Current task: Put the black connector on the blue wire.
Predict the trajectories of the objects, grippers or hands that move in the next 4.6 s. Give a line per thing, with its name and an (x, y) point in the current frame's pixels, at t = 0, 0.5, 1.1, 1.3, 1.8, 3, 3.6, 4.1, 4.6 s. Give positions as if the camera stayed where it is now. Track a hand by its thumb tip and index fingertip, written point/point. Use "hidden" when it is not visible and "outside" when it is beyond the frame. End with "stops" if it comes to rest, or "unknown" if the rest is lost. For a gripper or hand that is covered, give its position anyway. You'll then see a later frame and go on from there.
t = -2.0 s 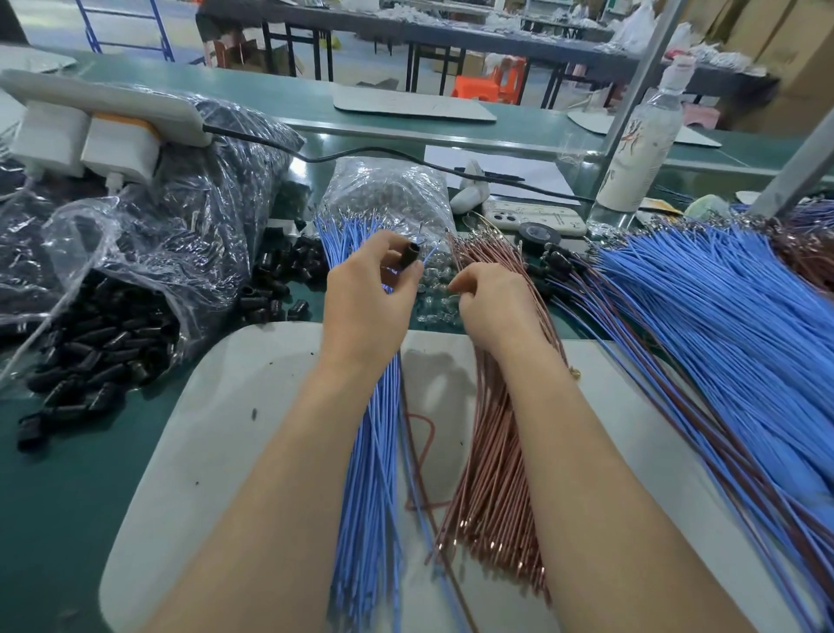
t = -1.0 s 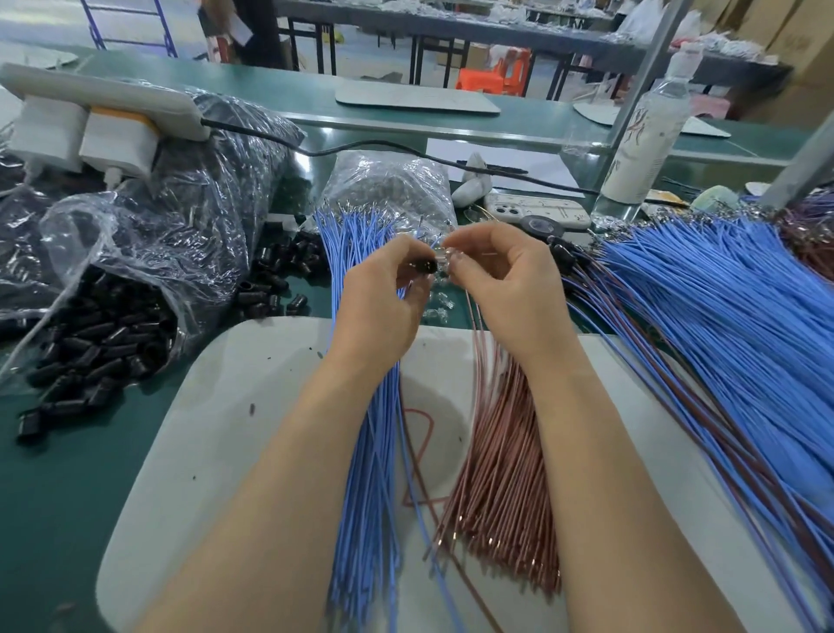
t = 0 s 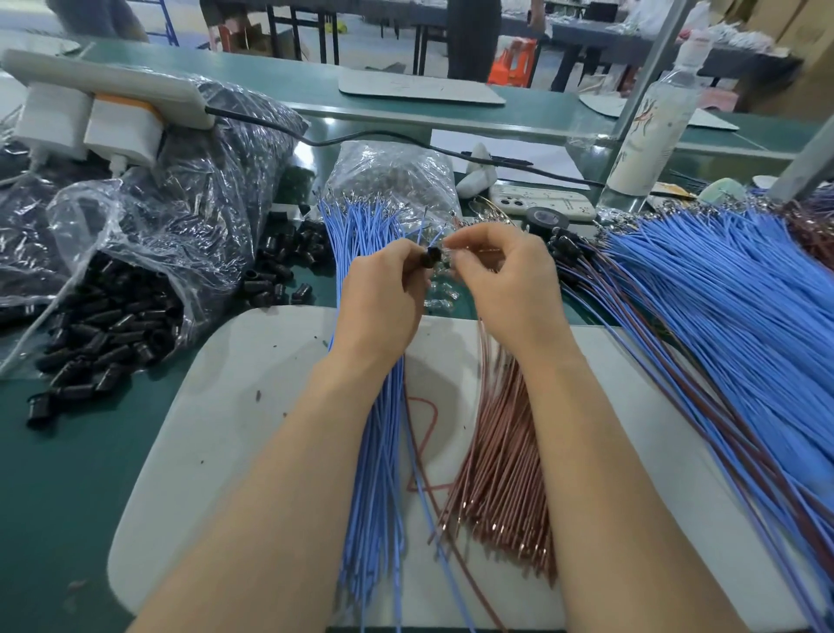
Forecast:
black connector with blue and brown wires: (431, 256) (428, 257) (431, 259) (439, 262) (443, 267) (453, 262) (443, 270) (434, 279) (429, 251)
small clear cap: (447, 256) (441, 252) (443, 255) (446, 257) (453, 261) hidden hidden hidden (467, 248)
left hand: (420, 265)/(428, 259) (422, 265)/(429, 263) (416, 262)/(422, 261) (429, 270)/(438, 253) (445, 275)/(454, 264) (451, 267)/(453, 271) (450, 275)/(449, 281) (445, 275)/(444, 279) (430, 261)/(438, 244)
right hand: (456, 250)/(443, 241) (452, 251)/(445, 243) (451, 252)/(440, 246) (459, 254)/(449, 247) (458, 265)/(456, 254) (458, 248)/(458, 261) (454, 249)/(450, 267) (537, 235)/(522, 247) (476, 254)/(470, 238)

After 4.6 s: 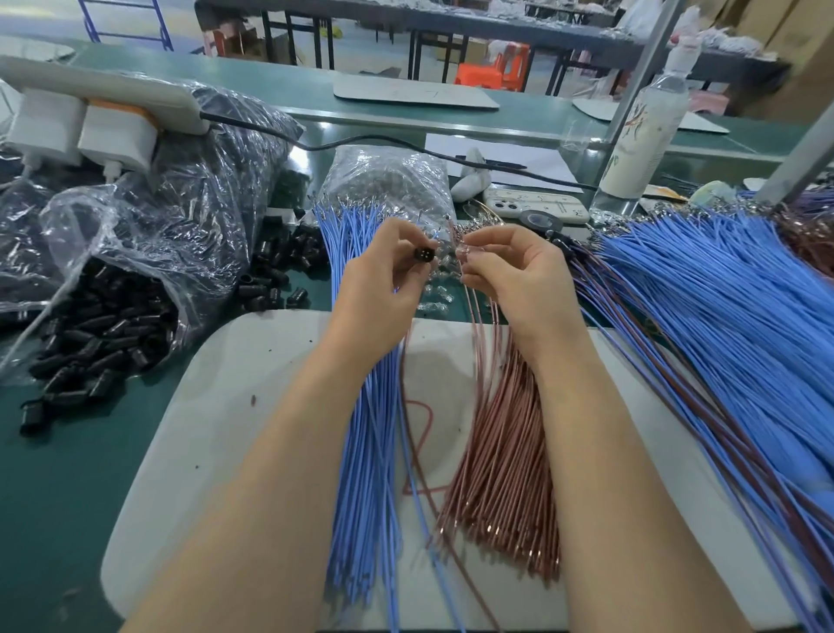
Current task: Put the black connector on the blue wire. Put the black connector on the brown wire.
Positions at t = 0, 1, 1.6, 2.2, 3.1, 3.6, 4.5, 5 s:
black connector with blue and brown wires: (424, 255) (435, 259) (451, 263) (453, 248) (572, 242) hidden hidden hidden
left hand: (424, 265)/(432, 248) (437, 266)/(444, 253) (449, 274)/(453, 274) (458, 255)/(459, 253) (621, 294)/(571, 265) (362, 141)/(370, 147) (214, 180)/(224, 175) (368, 223)/(378, 198)
right hand: (470, 258)/(464, 242) (455, 251)/(444, 244) (460, 250)/(458, 251) (464, 234)/(457, 238) (670, 347)/(672, 336) (429, 235)/(417, 240) (306, 280)/(313, 253) (359, 202)/(375, 198)

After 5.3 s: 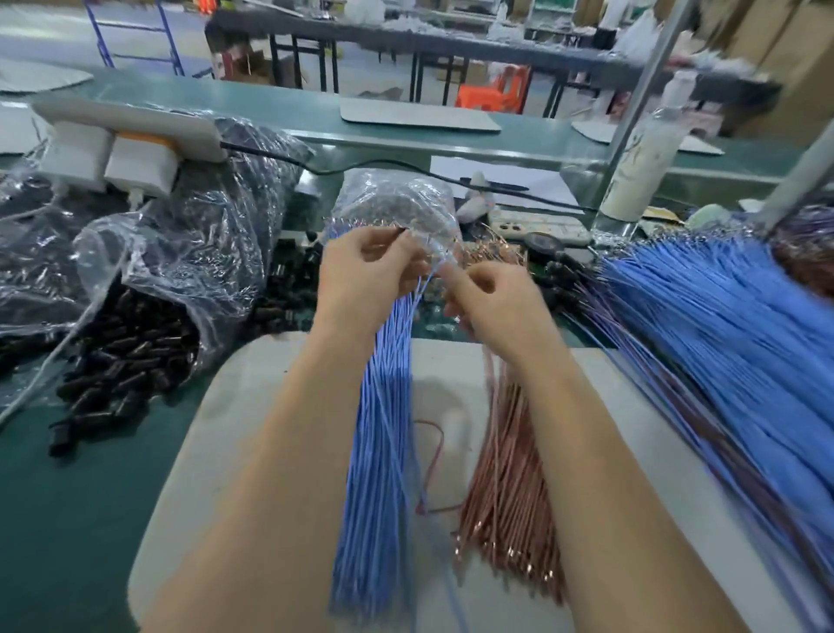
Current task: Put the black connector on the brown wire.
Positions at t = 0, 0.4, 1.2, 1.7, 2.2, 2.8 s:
black connector: (374, 243) (372, 246) (428, 273) (429, 289) (433, 294) (434, 271)
single blue wire: hidden (400, 407) (511, 259) (534, 250) (531, 250) (545, 253)
left hand: (412, 234)/(417, 238) (369, 230)/(375, 239) (434, 278)/(437, 268) (430, 293)/(437, 283) (441, 296)/(440, 284) (443, 277)/(444, 272)
right hand: (431, 261)/(442, 301) (378, 377)/(411, 398) (523, 243)/(527, 247) (554, 234)/(534, 239) (546, 231)/(524, 241) (526, 248)/(512, 250)

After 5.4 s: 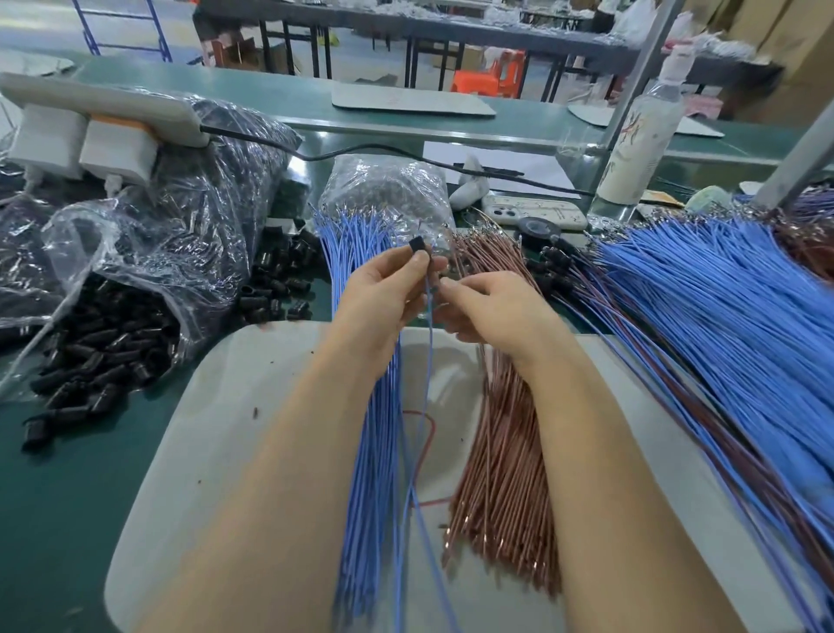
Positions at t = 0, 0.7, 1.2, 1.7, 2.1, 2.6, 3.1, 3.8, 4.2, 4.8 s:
black connector: (418, 245) (414, 238) (366, 232) (345, 229) (346, 228) (381, 214) (440, 255) (455, 269) (449, 271) (405, 241)
single blue wire: (430, 365) (436, 377) (351, 360) (339, 363) (339, 364) (385, 346) hidden hidden hidden hidden
left hand: (426, 257)/(433, 256) (422, 245)/(426, 253) (369, 225)/(386, 233) (350, 222)/(369, 228) (351, 222)/(370, 228) (389, 226)/(396, 229) (439, 273)/(449, 250) (450, 288)/(469, 267) (447, 287)/(465, 268) (407, 248)/(410, 236)

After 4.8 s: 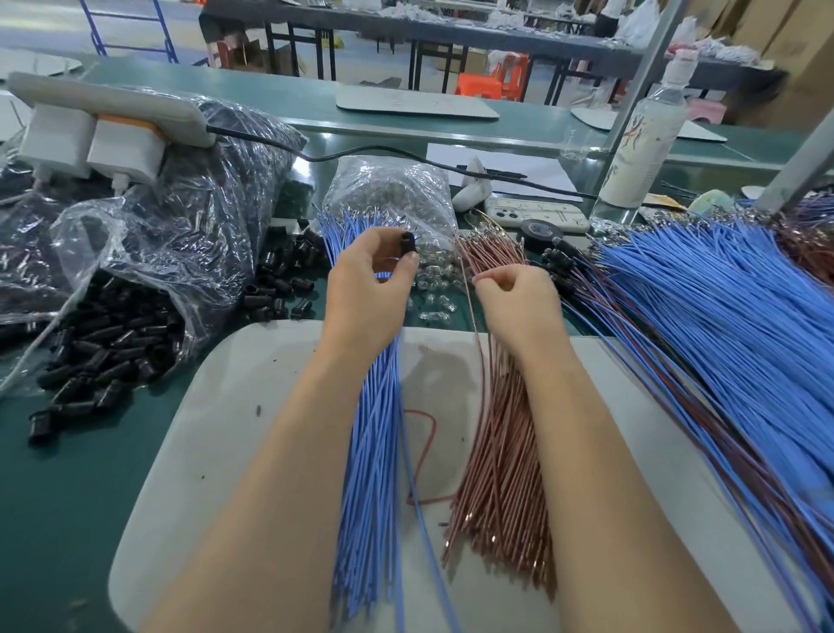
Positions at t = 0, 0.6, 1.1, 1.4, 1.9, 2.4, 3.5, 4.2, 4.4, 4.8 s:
black connector: (408, 241) (461, 277) (454, 278) (432, 277) (433, 280) (434, 282) (438, 277) (438, 267) stops
single brown wire: (480, 294) (539, 247) (511, 246) (619, 202) (644, 205) (635, 226) (619, 261) (595, 324) (617, 309) (620, 307)
left hand: (410, 248)/(413, 236) (464, 288)/(475, 277) (460, 290)/(468, 279) (435, 285)/(440, 274) (430, 286)/(437, 272) (433, 288)/(440, 274) (437, 282)/(441, 266) (438, 272)/(440, 261) (440, 276)/(444, 264) (441, 272)/(450, 257)
right hand: (481, 283)/(468, 285) (600, 233)/(604, 229) (473, 257)/(467, 261) (556, 208)/(540, 209) (558, 199)/(541, 200) (524, 211)/(504, 217) (471, 241)/(459, 264) (471, 236)/(448, 234) (479, 247)/(472, 249) (464, 252)/(463, 253)

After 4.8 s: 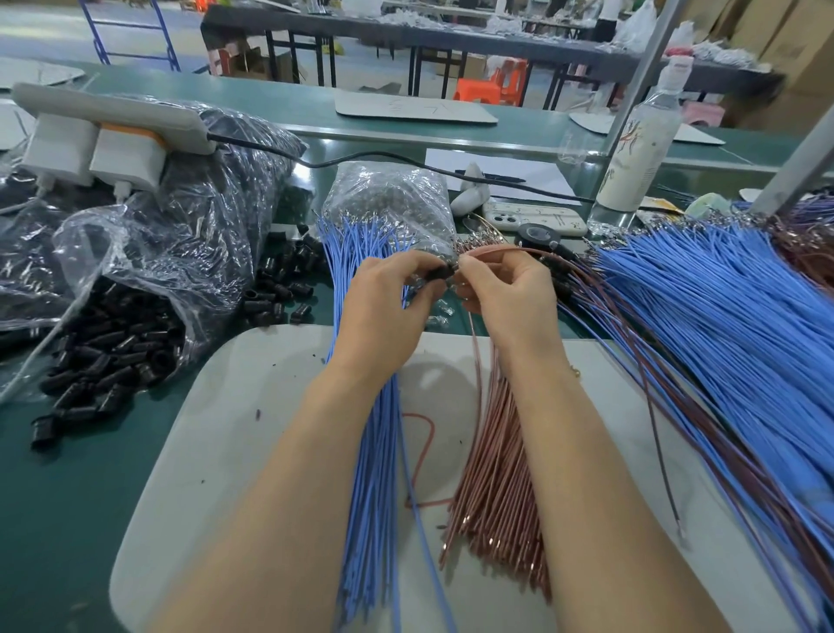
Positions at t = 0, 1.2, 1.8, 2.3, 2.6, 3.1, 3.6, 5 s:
single brown wire: (615, 311) (603, 300) (603, 277) (607, 261) (612, 265) (637, 259) (607, 310) (586, 257)
left hand: (438, 277)/(447, 261) (450, 266)/(457, 251) (436, 266)/(443, 248) (455, 273)/(465, 260) (452, 275)/(463, 262) (449, 270)/(462, 254) (448, 269)/(456, 249) (445, 271)/(453, 249)
right hand: (461, 257)/(460, 258) (477, 229)/(455, 256) (467, 245)/(477, 254) (477, 224)/(479, 240) (482, 233)/(480, 241) (517, 204)/(478, 217) (480, 238)/(479, 236) (473, 238)/(477, 242)

